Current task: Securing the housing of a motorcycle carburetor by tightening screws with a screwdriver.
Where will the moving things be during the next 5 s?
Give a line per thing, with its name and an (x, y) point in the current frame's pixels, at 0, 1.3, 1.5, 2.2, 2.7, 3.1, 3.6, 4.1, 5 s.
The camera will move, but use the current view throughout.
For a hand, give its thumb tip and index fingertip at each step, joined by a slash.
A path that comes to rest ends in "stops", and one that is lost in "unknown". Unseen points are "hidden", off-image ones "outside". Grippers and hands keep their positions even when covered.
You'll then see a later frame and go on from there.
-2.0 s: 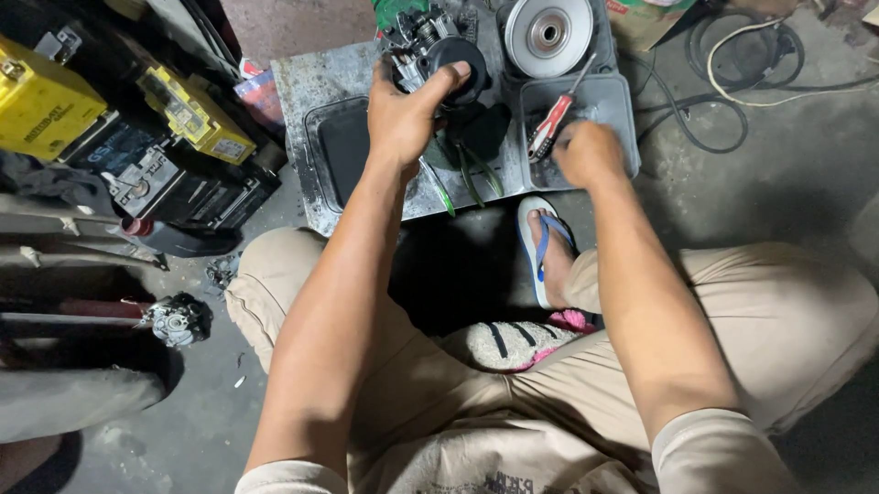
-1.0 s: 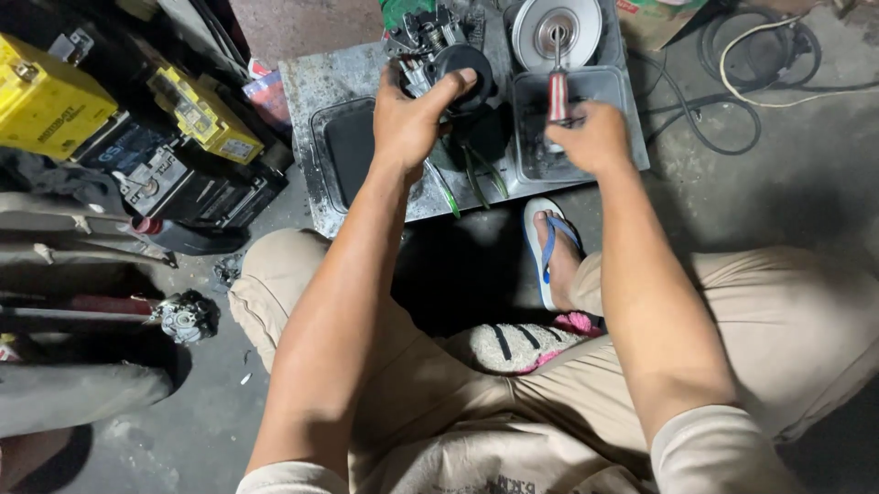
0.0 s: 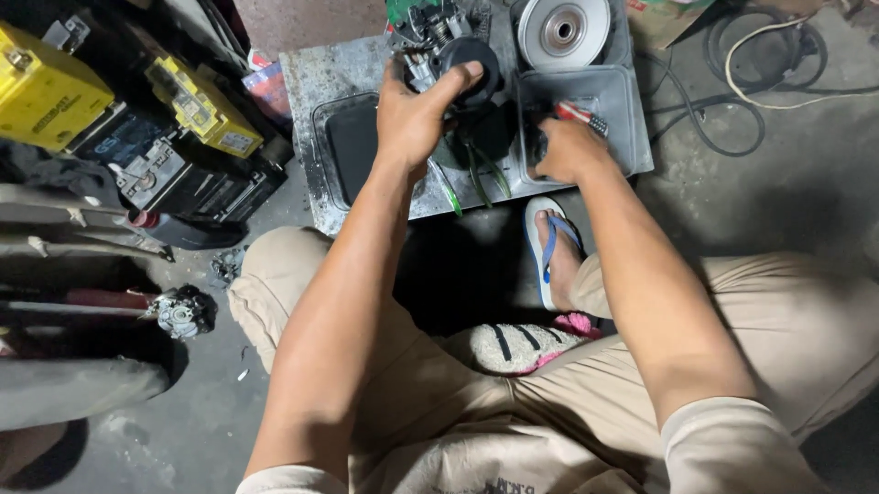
metal carburetor with black cap: (446, 56) (448, 51) (450, 55) (444, 47) (439, 48) (426, 48) (428, 53) (434, 60) (435, 63)
screwdriver with stars-and-stripes handle: (571, 114) (543, 146) stops
grey square plastic tub: (584, 123) (573, 121) (576, 124) (561, 143) stops
small cap screw: hidden hidden hidden (530, 60) (502, 66) (491, 70) (565, 35) (523, 33) (457, 75)
left hand: (472, 68)/(397, 51) (474, 65)/(395, 51) (474, 68)/(398, 50) (464, 63)/(411, 30) (461, 67)/(401, 30) (449, 58)/(404, 37) (457, 65)/(402, 48) (472, 78)/(383, 63) (483, 91)/(397, 62)
right hand: (532, 172)/(538, 136) (590, 120)/(603, 124) (599, 118)/(609, 109) (540, 41)/(543, 55) (506, 62)/(519, 80) (504, 73)/(495, 60) (565, 45)/(561, 42) (532, 35)/(498, 31) (467, 71)/(461, 65)

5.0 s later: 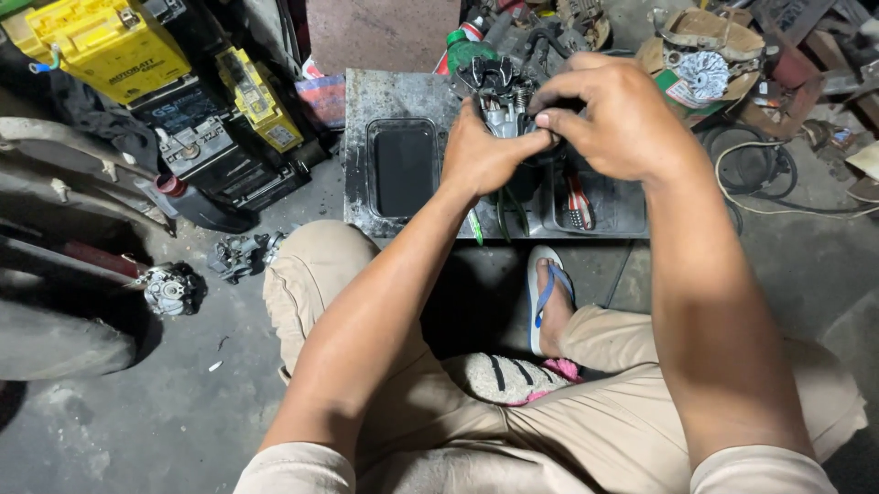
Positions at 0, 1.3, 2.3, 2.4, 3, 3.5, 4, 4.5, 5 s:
metal carburetor with black cap: (505, 104) (497, 95) (512, 98) (509, 86) (504, 87) (505, 90) stops
screwdriver with stars-and-stripes handle: (577, 199) (577, 199) (573, 192) (591, 172) (618, 134) (615, 129) (615, 131) (615, 142) (610, 150)
left hand: (547, 135)/(467, 97) (531, 125)/(452, 89) (557, 115)/(478, 85) (553, 111)/(479, 83) (534, 114)/(443, 72) (538, 116)/(445, 73) (542, 124)/(448, 78) (537, 133)/(446, 78) (534, 137)/(446, 74)
right hand: (541, 115)/(537, 109) (524, 118)/(528, 105) (569, 206)/(584, 191) (583, 192)/(600, 177) (628, 157)/(639, 118) (627, 154)/(639, 114) (637, 152)/(633, 124) (670, 144)/(690, 128) (683, 136)/(685, 161)

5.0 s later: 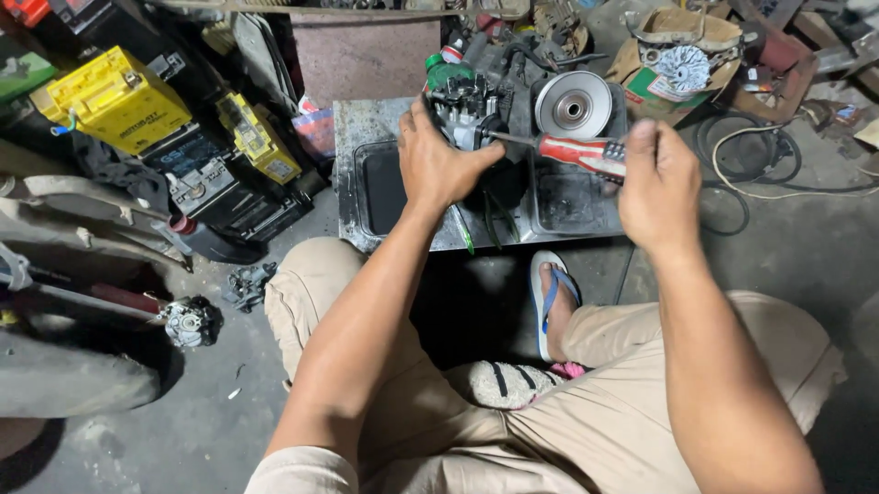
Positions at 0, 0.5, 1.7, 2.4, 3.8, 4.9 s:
left hand: (499, 146)/(412, 97) (496, 148)/(411, 95) (493, 146)/(407, 95) (496, 150)/(411, 96) (494, 142)/(408, 95) (480, 109)/(408, 98)
right hand: (627, 131)/(636, 154) (613, 142)/(626, 136) (623, 138)/(616, 157) (607, 147)/(622, 131) (600, 155)/(607, 169) (610, 157)/(627, 140)

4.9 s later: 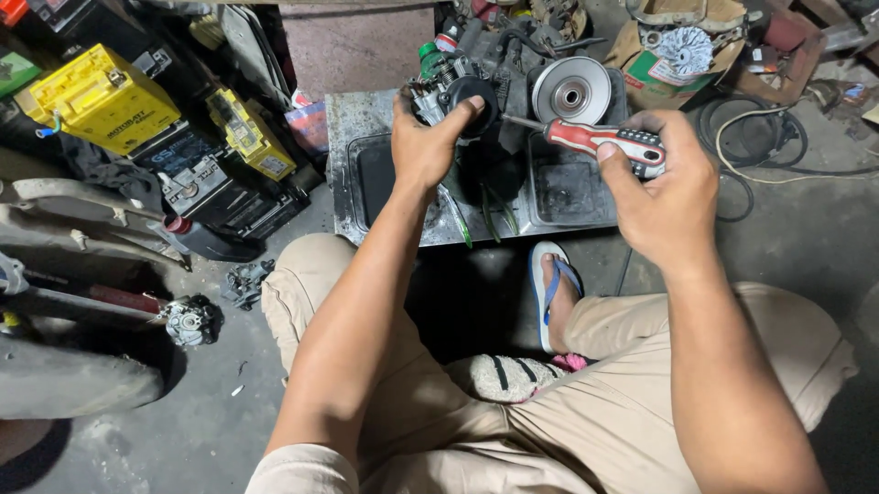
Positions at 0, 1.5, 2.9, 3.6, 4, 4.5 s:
screwdriver with stars-and-stripes handle: (577, 136) (580, 152) (595, 165) (484, 186) (470, 203) (470, 203)
left hand: (475, 101)/(400, 91) (489, 119)/(393, 70) (484, 122)/(385, 56) (415, 72)/(451, 81) (391, 73)/(457, 86) (385, 78)/(462, 87)
right hand: (610, 148)/(627, 130) (627, 137)/(641, 165) (615, 142)/(609, 169) (482, 219)/(487, 205) (532, 163)/(528, 157) (545, 186)/(541, 178)

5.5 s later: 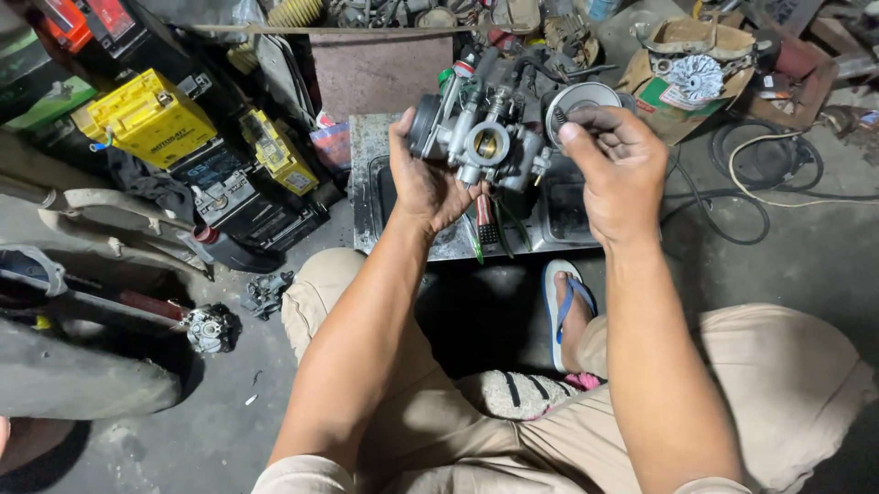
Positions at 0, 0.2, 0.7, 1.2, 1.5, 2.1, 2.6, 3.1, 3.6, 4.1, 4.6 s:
metal carburetor with black cap: (479, 137) (478, 142) (476, 155) (474, 149) (466, 151) (473, 142) (477, 139) (470, 134) (466, 129) stops
adjusting screw with spring: (562, 117) (537, 122) (538, 134) (530, 137) (521, 143) (517, 138) (518, 133) (508, 122) (501, 126) (495, 126) hidden
left hand: (409, 110)/(469, 121) (411, 110)/(471, 117) (414, 121)/(476, 132) (411, 119)/(491, 114) (398, 108)/(470, 111) (431, 104)/(476, 106) (425, 117)/(476, 112) (418, 104)/(467, 109) (408, 104)/(458, 103) (404, 105)/(456, 100) (396, 102)/(450, 95)
right hand: (564, 126)/(576, 115) (542, 131)/(554, 116) (548, 138)/(553, 122) (546, 145)/(546, 130) (531, 148)/(533, 138) (528, 139)/(533, 137) (528, 126)/(532, 138) (513, 127)/(523, 131) (500, 135)/(514, 129) (496, 135)/(506, 119) (520, 144)/(532, 108)

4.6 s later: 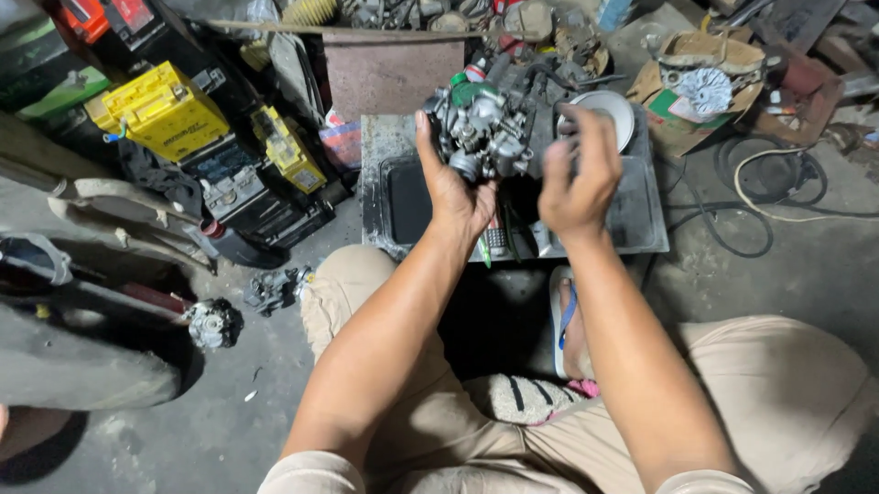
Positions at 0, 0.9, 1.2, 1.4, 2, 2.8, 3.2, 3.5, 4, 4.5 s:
metal carburetor with black cap: (478, 134) (441, 118) (446, 120) (451, 125) (445, 123) (450, 120) (452, 121) (457, 123) stops
screwdriver with stars-and-stripes handle: (494, 232) (559, 180) (543, 181) (543, 181) (547, 182) (548, 182) (555, 182) (560, 178) (548, 183) (557, 180)
left hand: (416, 105)/(469, 100) (411, 93)/(429, 101) (421, 99)/(437, 109) (427, 101)/(441, 110) (438, 103)/(408, 145) (439, 102)/(412, 136) (444, 105)/(425, 130) stops
right hand: (541, 151)/(553, 115) (578, 201)/(576, 187) (565, 204)/(570, 181) (564, 201)/(569, 179) (612, 184)/(583, 192) (611, 187)/(575, 220) (604, 198)/(587, 193) (594, 197)/(607, 183) (598, 193)/(580, 198) (621, 189)/(586, 209)

